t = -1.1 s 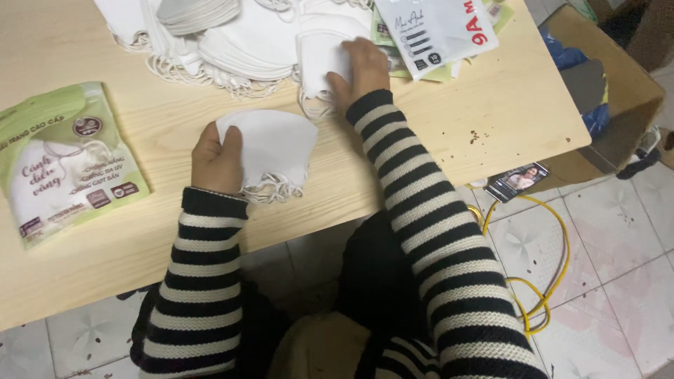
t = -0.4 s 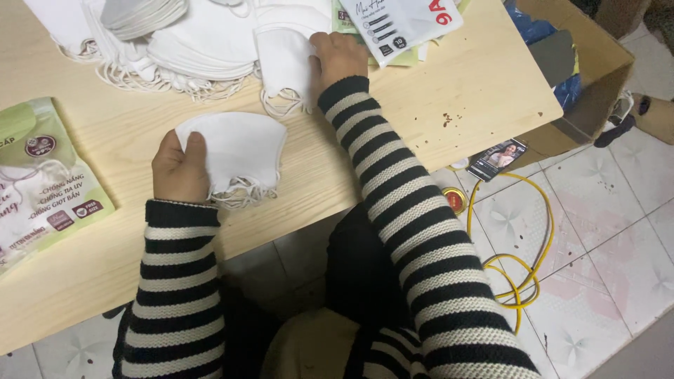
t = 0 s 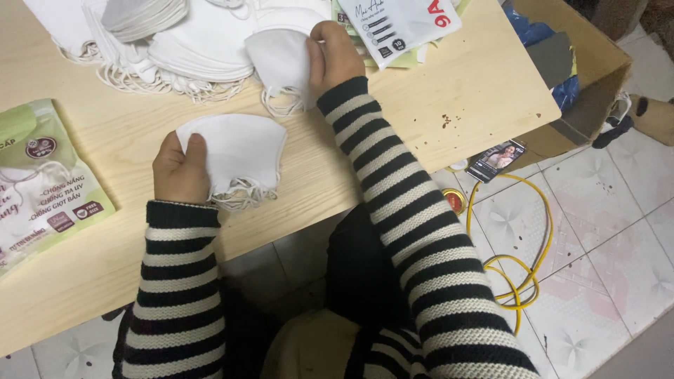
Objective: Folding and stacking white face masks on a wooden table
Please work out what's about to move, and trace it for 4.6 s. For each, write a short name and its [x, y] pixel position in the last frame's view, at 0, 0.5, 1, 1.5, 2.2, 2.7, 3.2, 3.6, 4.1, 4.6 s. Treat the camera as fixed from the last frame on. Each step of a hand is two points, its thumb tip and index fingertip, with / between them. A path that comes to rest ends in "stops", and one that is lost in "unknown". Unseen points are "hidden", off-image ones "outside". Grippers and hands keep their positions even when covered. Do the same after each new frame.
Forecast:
white face mask: [280, 61] [229, 137] [234, 141] [234, 141] hidden hidden hidden hidden hidden hidden
white face mask: hidden [296, 53] [296, 53] [290, 58] [242, 91] [241, 145] [244, 146] [242, 143] hidden hidden
white face mask: hidden hidden hidden hidden [290, 44] [290, 44] [290, 44] [268, 47] [233, 126] [233, 140]
left hand: [196, 135]/[202, 129] [184, 134]/[191, 148] [197, 136]/[200, 131] [198, 136]/[199, 131] [195, 126]/[212, 128] [202, 134]/[208, 147] [205, 141]/[203, 139] [195, 135]/[198, 134] [183, 132]/[194, 126] [193, 134]/[198, 123]
right hand: [315, 41]/[312, 41] [254, 99]/[256, 101] [264, 82]/[261, 84] [297, 79]/[319, 33] [258, 75]/[270, 70] [271, 73]/[278, 66] [299, 75]/[325, 26] [293, 38]/[292, 41] [255, 99]/[264, 97] [276, 75]/[274, 72]

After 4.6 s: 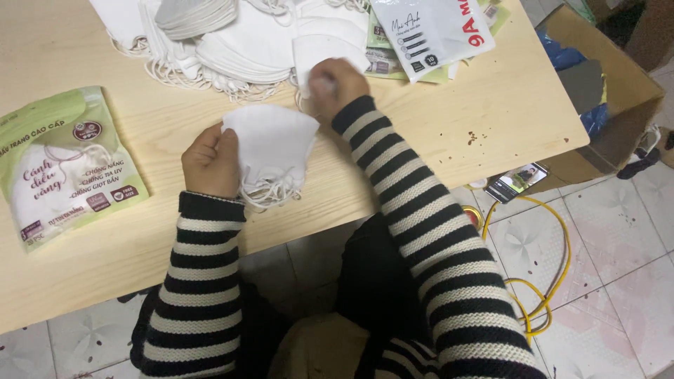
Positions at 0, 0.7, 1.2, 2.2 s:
white face mask: [323, 53] [321, 70] [287, 104] [278, 142]
left hand: [230, 131]/[236, 121] [236, 133]/[243, 127] [232, 131]/[241, 128] [246, 139]/[241, 122]
right hand: [313, 82]/[311, 79] [348, 67]/[351, 63] [312, 74]/[321, 74] [332, 85]/[362, 38]

